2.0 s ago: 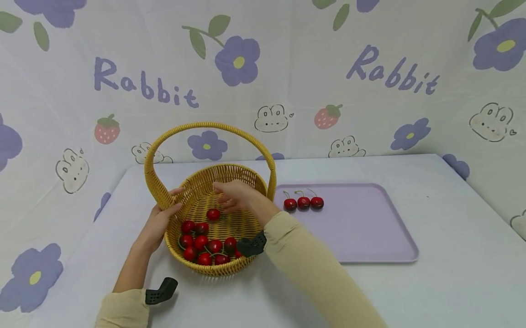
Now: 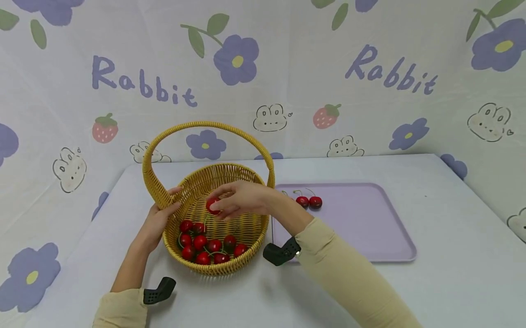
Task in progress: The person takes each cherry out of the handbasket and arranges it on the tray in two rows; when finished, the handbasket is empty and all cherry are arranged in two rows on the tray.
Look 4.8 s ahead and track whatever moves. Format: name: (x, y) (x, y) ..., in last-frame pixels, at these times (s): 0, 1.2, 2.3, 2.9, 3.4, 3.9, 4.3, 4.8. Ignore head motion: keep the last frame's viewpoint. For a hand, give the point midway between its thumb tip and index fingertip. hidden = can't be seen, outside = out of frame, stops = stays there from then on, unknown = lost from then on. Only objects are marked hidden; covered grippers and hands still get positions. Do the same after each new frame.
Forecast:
red cherry: (214, 206) (270, 223) (316, 192) (321, 195) (327, 198) (328, 200) stops
right hand: (220, 201) (271, 214) (315, 185) (321, 189) (325, 191) stops

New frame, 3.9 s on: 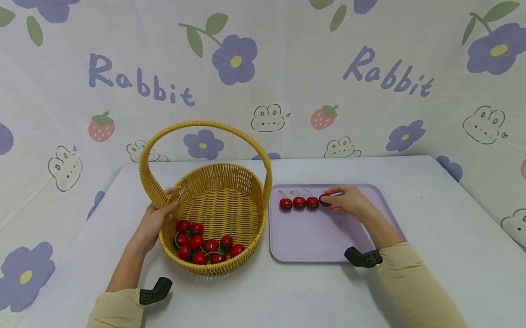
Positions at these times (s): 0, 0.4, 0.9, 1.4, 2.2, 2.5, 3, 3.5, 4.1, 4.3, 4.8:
right hand: (321, 194) (322, 195) (324, 194) (325, 194) (324, 183) (314, 187) (284, 195) (251, 202) (230, 207) (228, 211) (224, 222)

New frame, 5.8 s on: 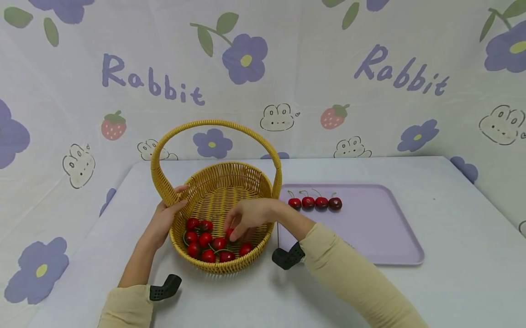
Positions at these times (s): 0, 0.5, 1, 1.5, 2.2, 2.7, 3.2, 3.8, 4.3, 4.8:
red cherry: (233, 235) (234, 228) (256, 225) (273, 224) (313, 212) (337, 201) (347, 200) (350, 203) stops
right hand: (237, 229) (241, 223) (262, 221) (276, 214) (310, 207) (333, 196) (344, 194) stops

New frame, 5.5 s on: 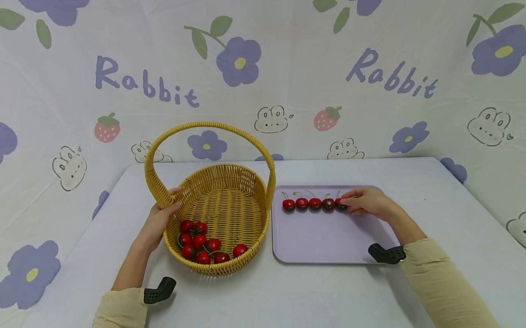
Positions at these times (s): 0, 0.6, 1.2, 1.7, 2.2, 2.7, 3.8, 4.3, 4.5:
red cherry: (240, 250) (240, 250) (240, 250) (240, 250) (240, 250) (240, 250) (232, 252) (217, 246) (222, 234)
right hand: (338, 197) (342, 183) (315, 185) (276, 201) (243, 211) (227, 213) (228, 241) (224, 233) (225, 223)

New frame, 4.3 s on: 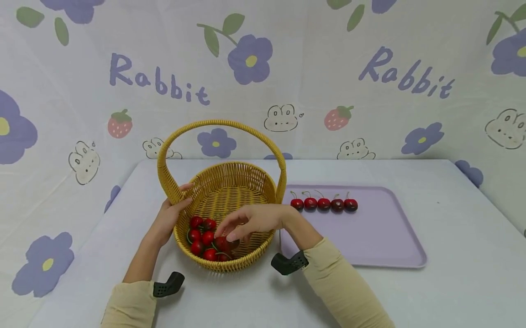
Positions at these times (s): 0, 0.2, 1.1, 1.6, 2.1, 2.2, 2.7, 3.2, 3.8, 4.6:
red cherry: (225, 243) (230, 231) (262, 215) (296, 210) (328, 188) (331, 185) (346, 175) (373, 185) (369, 199) (366, 205)
right hand: (232, 231) (234, 221) (265, 204) (296, 204) (325, 185) (327, 182) (342, 172) (366, 180) (361, 193) (359, 198)

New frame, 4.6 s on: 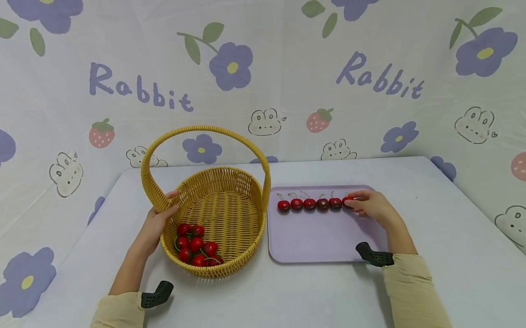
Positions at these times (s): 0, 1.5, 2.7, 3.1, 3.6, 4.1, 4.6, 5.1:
right hand: (343, 196) (354, 177) (316, 167) (291, 178) (253, 196) (226, 214) (216, 224) (213, 237)

